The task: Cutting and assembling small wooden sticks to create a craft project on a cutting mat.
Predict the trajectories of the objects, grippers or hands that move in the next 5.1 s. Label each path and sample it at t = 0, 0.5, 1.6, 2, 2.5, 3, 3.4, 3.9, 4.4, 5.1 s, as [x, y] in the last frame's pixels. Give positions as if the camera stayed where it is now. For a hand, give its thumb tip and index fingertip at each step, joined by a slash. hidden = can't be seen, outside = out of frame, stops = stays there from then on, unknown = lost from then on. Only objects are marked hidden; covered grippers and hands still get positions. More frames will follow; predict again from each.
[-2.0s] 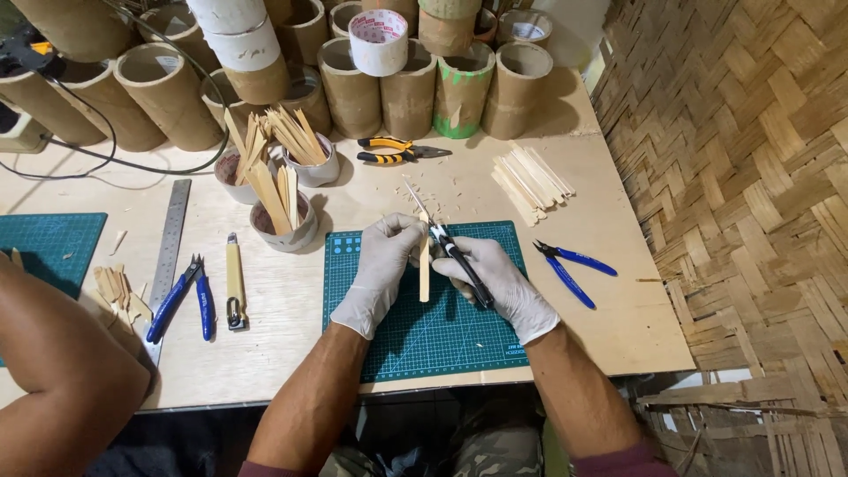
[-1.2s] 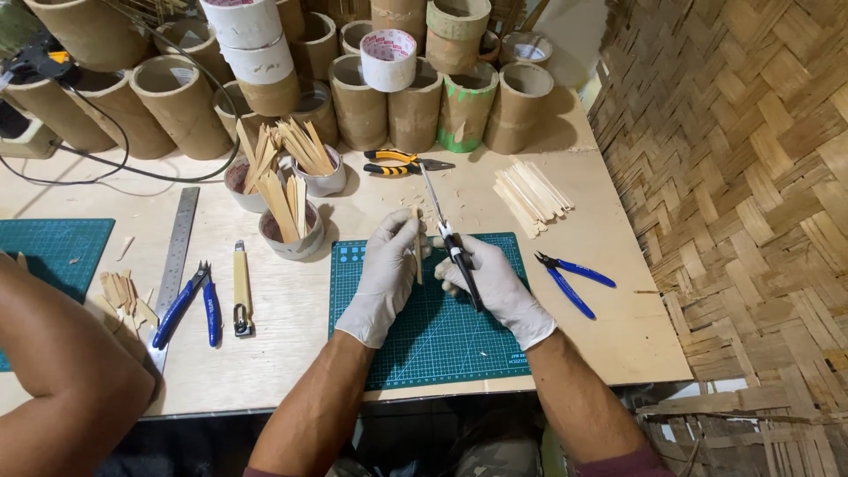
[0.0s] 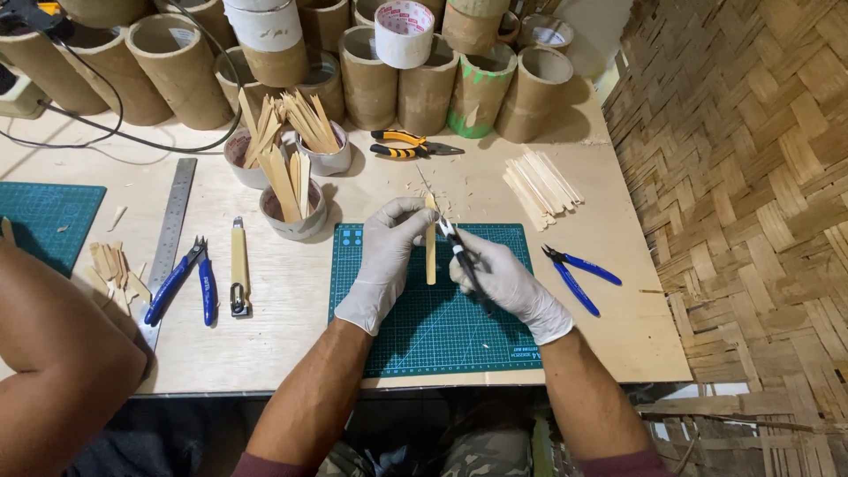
black and white scissors: [453, 240] [453, 237] [455, 241] [457, 241] [455, 241] [467, 222] [471, 218] [466, 218] [480, 213] [560, 170]
flat wooden craft stick: [431, 241] [425, 242] [433, 249] [435, 251] [434, 252] [423, 227] [421, 211] hidden hidden hidden
left hand: [437, 212]/[431, 205] [438, 213]/[431, 206] [435, 219]/[430, 219] [439, 221]/[433, 222] [439, 221]/[431, 224] [429, 207]/[424, 200] [424, 208]/[420, 201] [278, 170]/[270, 171] [290, 177]/[260, 156] [397, 194]/[400, 187]
right hand: [445, 280]/[442, 229] [454, 270]/[441, 232] [453, 272]/[444, 237] [453, 272]/[447, 238] [452, 269]/[448, 242] [455, 249]/[454, 231] [458, 245]/[465, 213] [454, 248]/[463, 214] [464, 239]/[478, 208] [557, 192]/[562, 170]

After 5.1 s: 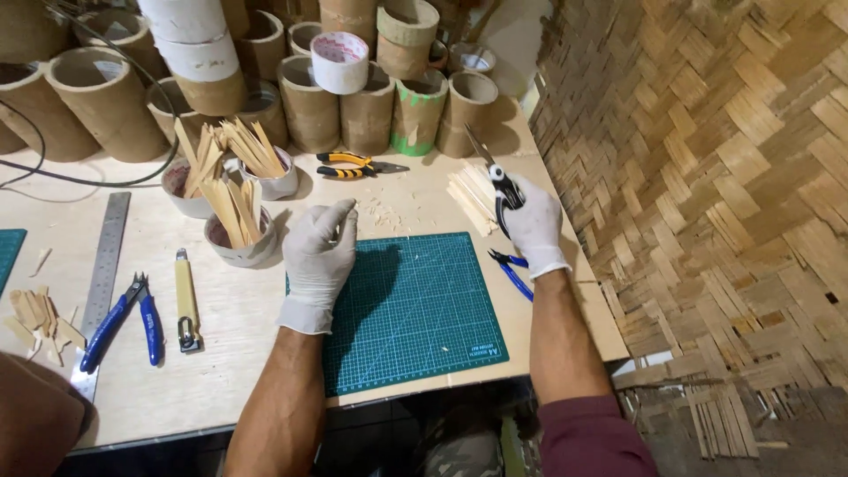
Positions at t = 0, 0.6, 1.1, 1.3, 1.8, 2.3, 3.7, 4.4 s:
black and white scissors: [498, 179] [496, 192] [504, 191] [509, 189] [511, 186] [507, 189] [425, 219] [409, 245]
flat wooden craft stick: hidden hidden hidden hidden hidden hidden [390, 231] [375, 243]
left hand: [349, 211]/[352, 204] [358, 214]/[360, 207] [363, 219]/[364, 208] [367, 222]/[370, 211] [381, 229]/[384, 218] [376, 226]/[377, 217] [372, 211]/[377, 199] [376, 216]/[372, 212]
right hand: [497, 200]/[500, 179] [497, 209]/[504, 188] [501, 209]/[509, 189] [503, 207]/[515, 189] [510, 203]/[515, 190] [504, 205]/[511, 191] [410, 255]/[416, 244] [402, 274]/[397, 253]

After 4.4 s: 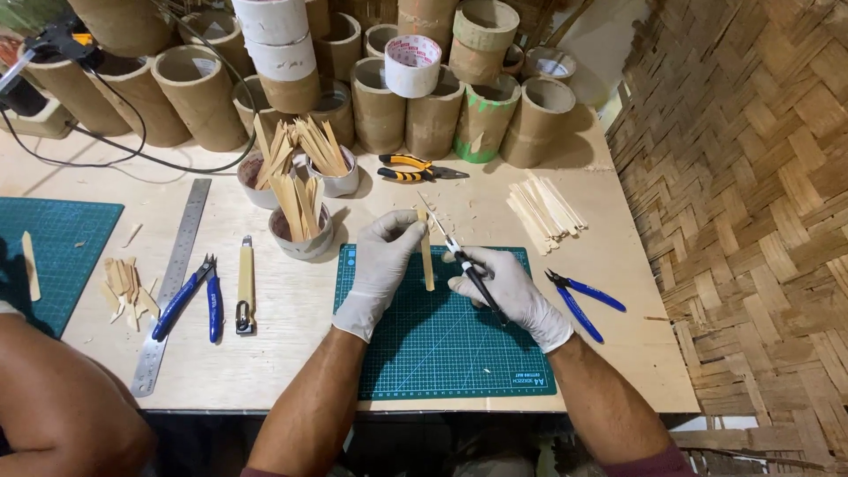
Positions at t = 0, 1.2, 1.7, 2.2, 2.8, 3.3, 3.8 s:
flat wooden craft stick: [425, 250] [431, 259] [437, 269] [434, 269] [417, 249] [425, 251] [429, 257]
left hand: [429, 223]/[426, 219] [434, 233]/[428, 230] [439, 242]/[437, 238] [438, 240]/[435, 241] [424, 223]/[423, 224] [425, 223]/[420, 220] [435, 228]/[429, 226]
right hand: [449, 286]/[447, 263] [450, 287]/[444, 271] [447, 283]/[446, 281] [442, 283]/[450, 285] [442, 278]/[445, 268] stops

